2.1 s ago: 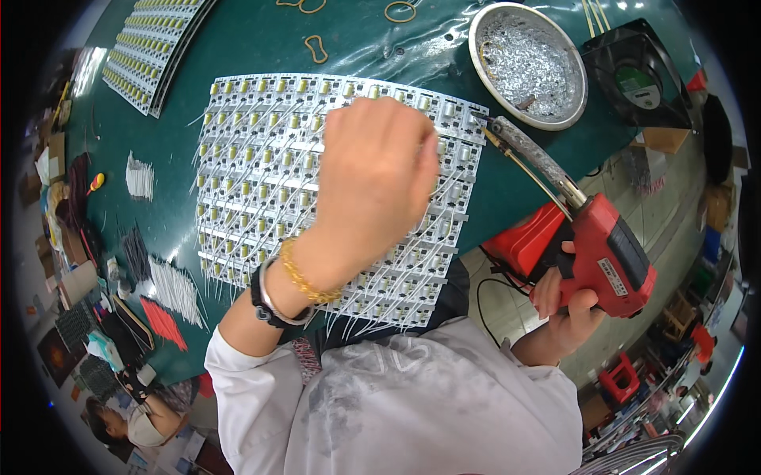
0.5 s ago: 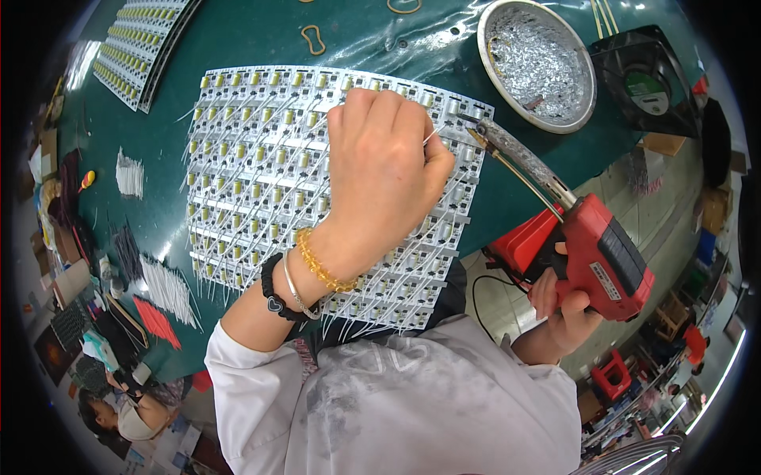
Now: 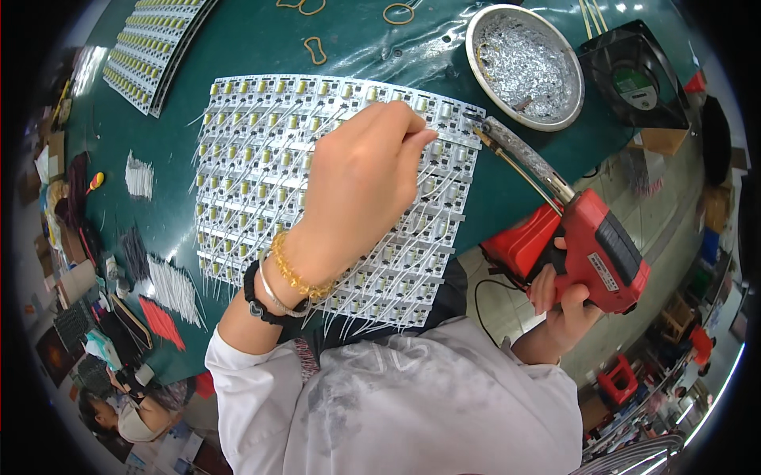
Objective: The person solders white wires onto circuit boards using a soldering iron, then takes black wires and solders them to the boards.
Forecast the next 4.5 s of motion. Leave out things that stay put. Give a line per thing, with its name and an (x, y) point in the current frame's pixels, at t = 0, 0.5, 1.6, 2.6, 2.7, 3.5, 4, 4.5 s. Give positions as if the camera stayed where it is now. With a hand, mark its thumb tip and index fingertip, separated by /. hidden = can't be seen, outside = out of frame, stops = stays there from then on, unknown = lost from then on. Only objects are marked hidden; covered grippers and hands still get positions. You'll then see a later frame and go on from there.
red soldering gun: (593, 237) (582, 235) (608, 232) (605, 228) (601, 225) (604, 262) (593, 247) (598, 253)
short white wire: hidden hidden hidden hidden (152, 182) (290, 154) (448, 148) (445, 150)
left hand: (420, 131)/(419, 125) (428, 142)/(418, 145) (389, 134)/(383, 136) (144, 175)/(141, 178) (141, 176)/(145, 176) (448, 152)/(443, 148) (447, 146)/(441, 149) (446, 145)/(441, 148)
right hand: (582, 295)/(566, 231) (573, 288)/(555, 238) (594, 288)/(577, 231) (590, 281)/(569, 226) (590, 277)/(567, 226) (592, 324)/(574, 252) (583, 306)/(565, 251) (578, 304)/(563, 249)

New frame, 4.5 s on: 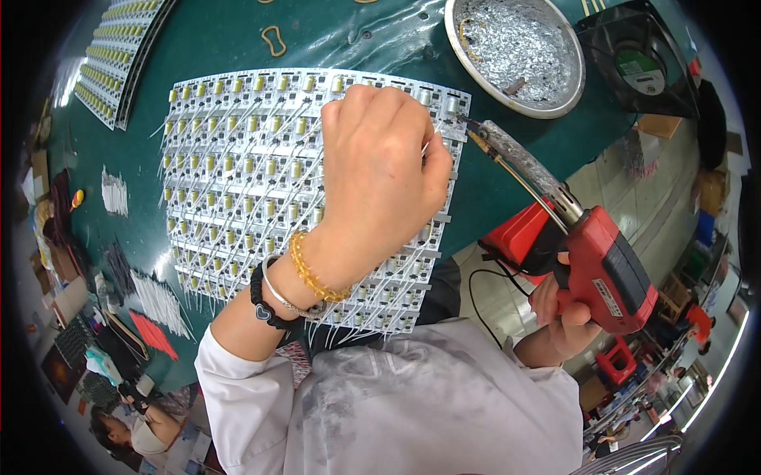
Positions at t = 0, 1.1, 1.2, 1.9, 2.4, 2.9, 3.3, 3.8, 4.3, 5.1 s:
red soldering gun: (602, 255) (589, 255) (588, 255) (596, 265) (599, 295) (510, 278) (481, 257) (487, 236) (514, 260) (594, 189)
white LED circuit board panel: (306, 199) (306, 199) (306, 199) (306, 199) (306, 199) (306, 199) (306, 199) (286, 199) (292, 220) (287, 271)
left hand: (430, 137)/(424, 141) (441, 138)/(429, 144) (439, 139)/(427, 146) (439, 135)/(429, 144) (412, 132)/(391, 130) (153, 234)/(160, 232) (174, 235)/(179, 223) (171, 258)/(181, 235) (199, 282)/(208, 275) (285, 380)/(290, 355)
right hand: (579, 314)/(563, 248) (575, 313)/(561, 257) (572, 312)/(559, 257) (571, 322)/(564, 254) (551, 321)/(566, 265) (460, 286)/(477, 257) (441, 284)/(456, 252) (448, 269)/(462, 244) (464, 286)/(487, 257) (526, 212)/(553, 170)

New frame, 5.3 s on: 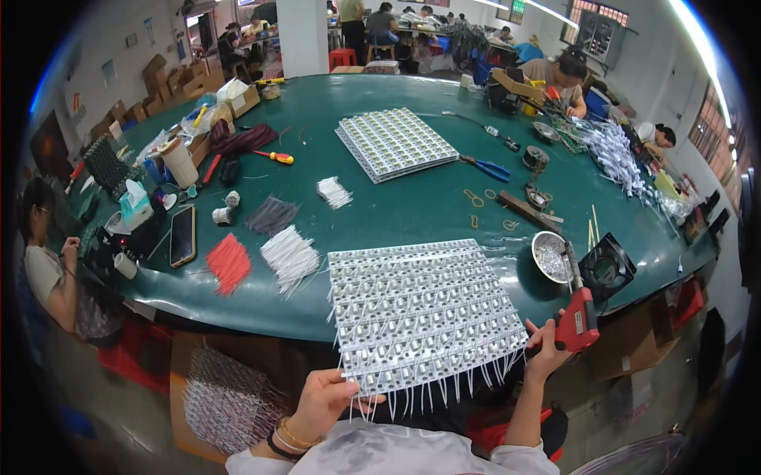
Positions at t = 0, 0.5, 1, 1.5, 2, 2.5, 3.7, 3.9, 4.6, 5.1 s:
red soldering gun: (579, 312) (582, 324) (560, 389) (474, 394) (565, 336) (571, 275) (520, 383) (490, 380) (461, 367) (468, 373)
white LED circuit board panel: (423, 312) (406, 339) (428, 288) (427, 291) (430, 292) (449, 298) (433, 294) stops
bunch of thin black wires: hidden hidden hidden hidden hidden hidden (255, 200) (279, 231) (332, 303) (335, 303)
left hand: (354, 390)/(368, 379) (396, 439)/(410, 422) (448, 388)/(441, 387) (349, 292)/(353, 278) (382, 389)/(376, 349) (441, 414)/(449, 379) (254, 201)/(248, 202) (278, 236)/(277, 238) (328, 308)/(322, 310) (330, 308)/(324, 309)
right hand: (549, 323)/(561, 309) (552, 326)/(567, 313) (532, 389)/(545, 373) (440, 405)/(448, 392) (537, 348)/(543, 330) (559, 297)/(553, 281) (486, 402)/(496, 375) (462, 405)/(473, 371) (426, 396)/(433, 403) (435, 397)/(434, 407)

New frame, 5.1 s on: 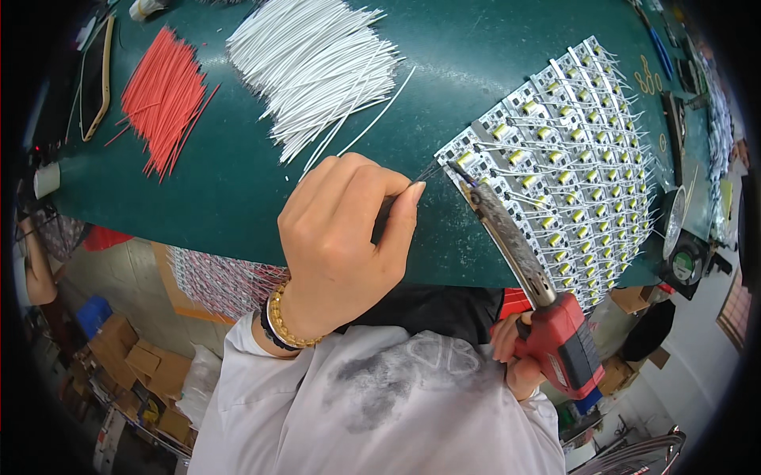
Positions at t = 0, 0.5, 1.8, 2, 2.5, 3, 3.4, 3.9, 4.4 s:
red soldering gun: (560, 332) (570, 344) (565, 347) (570, 349) (548, 347) (531, 342) (523, 336) (568, 353) (552, 352)
bunch of thin black wires: (420, 177) (390, 177) (430, 210) (457, 218) (455, 219) (469, 215) (403, 249) (470, 232) (471, 234)
left hand: (404, 183)/(395, 193) (393, 190)/(385, 199) (415, 211)/(412, 210) (441, 229)/(436, 236) (442, 227)/(434, 240) (443, 217)/(440, 231) (392, 254)/(391, 250) (453, 235)/(451, 248) (453, 238)/(450, 251)
right hand: (512, 343)/(503, 348) (533, 380)/(508, 359) (538, 393)/(533, 323) (534, 379)/(515, 367) (501, 356)/(505, 351) (490, 353)/(498, 343) (486, 367)/(501, 340) (532, 391)/(529, 345) (512, 360)/(508, 361)

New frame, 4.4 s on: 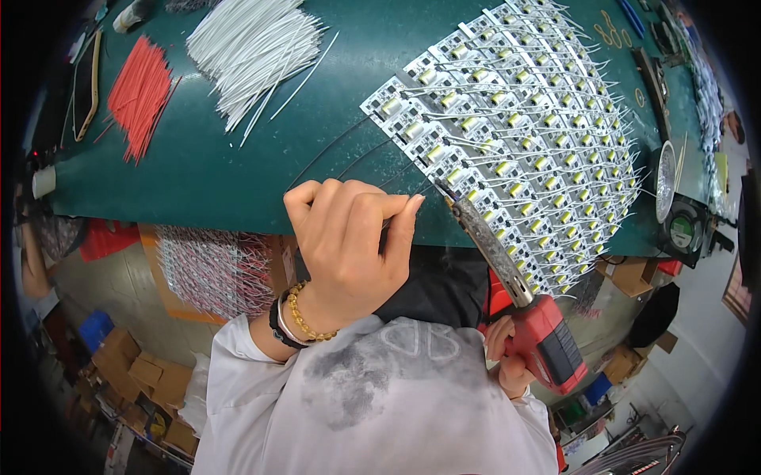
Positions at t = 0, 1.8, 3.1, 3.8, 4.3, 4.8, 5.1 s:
red soldering gun: (543, 334) (541, 343) (663, 295) (545, 350) (555, 357) (560, 360) (554, 364)
bunch of thin black wires: (421, 191) (440, 212) (331, 208) (457, 223) (456, 221) (360, 243) (477, 236)
left hand: (403, 198)/(397, 208) (422, 220)/(421, 225) (313, 209)/(311, 205) (435, 229)/(438, 233) (437, 228)/(440, 231) (351, 246)/(347, 246) (459, 240)/(465, 242)
right hand: (500, 344)/(496, 345) (498, 355)/(499, 355) (650, 289)/(647, 269) (507, 364)/(503, 364) (502, 375)/(508, 369) (529, 402)/(528, 331) (508, 384)/(508, 375)

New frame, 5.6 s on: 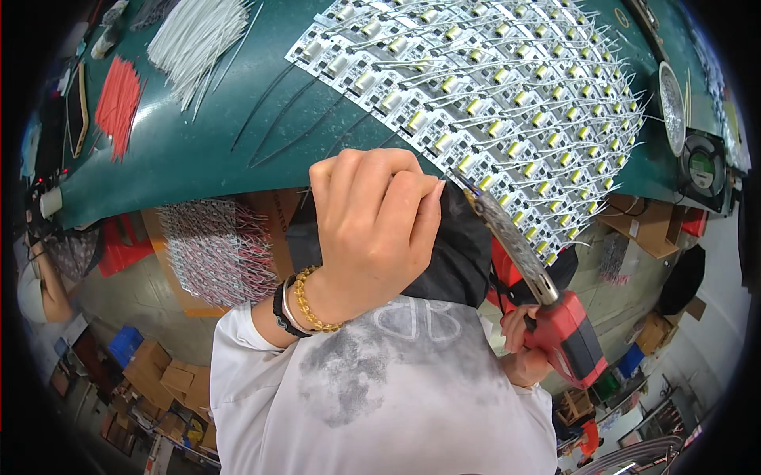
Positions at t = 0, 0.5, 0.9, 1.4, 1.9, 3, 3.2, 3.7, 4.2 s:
red soldering gun: (565, 329) (598, 269) (607, 225) (595, 255) (595, 301) (570, 308) (577, 314) (575, 320) (571, 323)
bunch of thin black wires: hidden hidden hidden outside (344, 95) (436, 156) (438, 155) (459, 175) (462, 173)
right hand: (510, 350)/(517, 340) (548, 275)/(565, 254) (564, 240)/(575, 205) (567, 272)/(586, 223) (567, 346)/(567, 263) (515, 331)/(523, 329) (534, 360)/(534, 309) (534, 388)/(535, 332) (519, 346)/(530, 343)

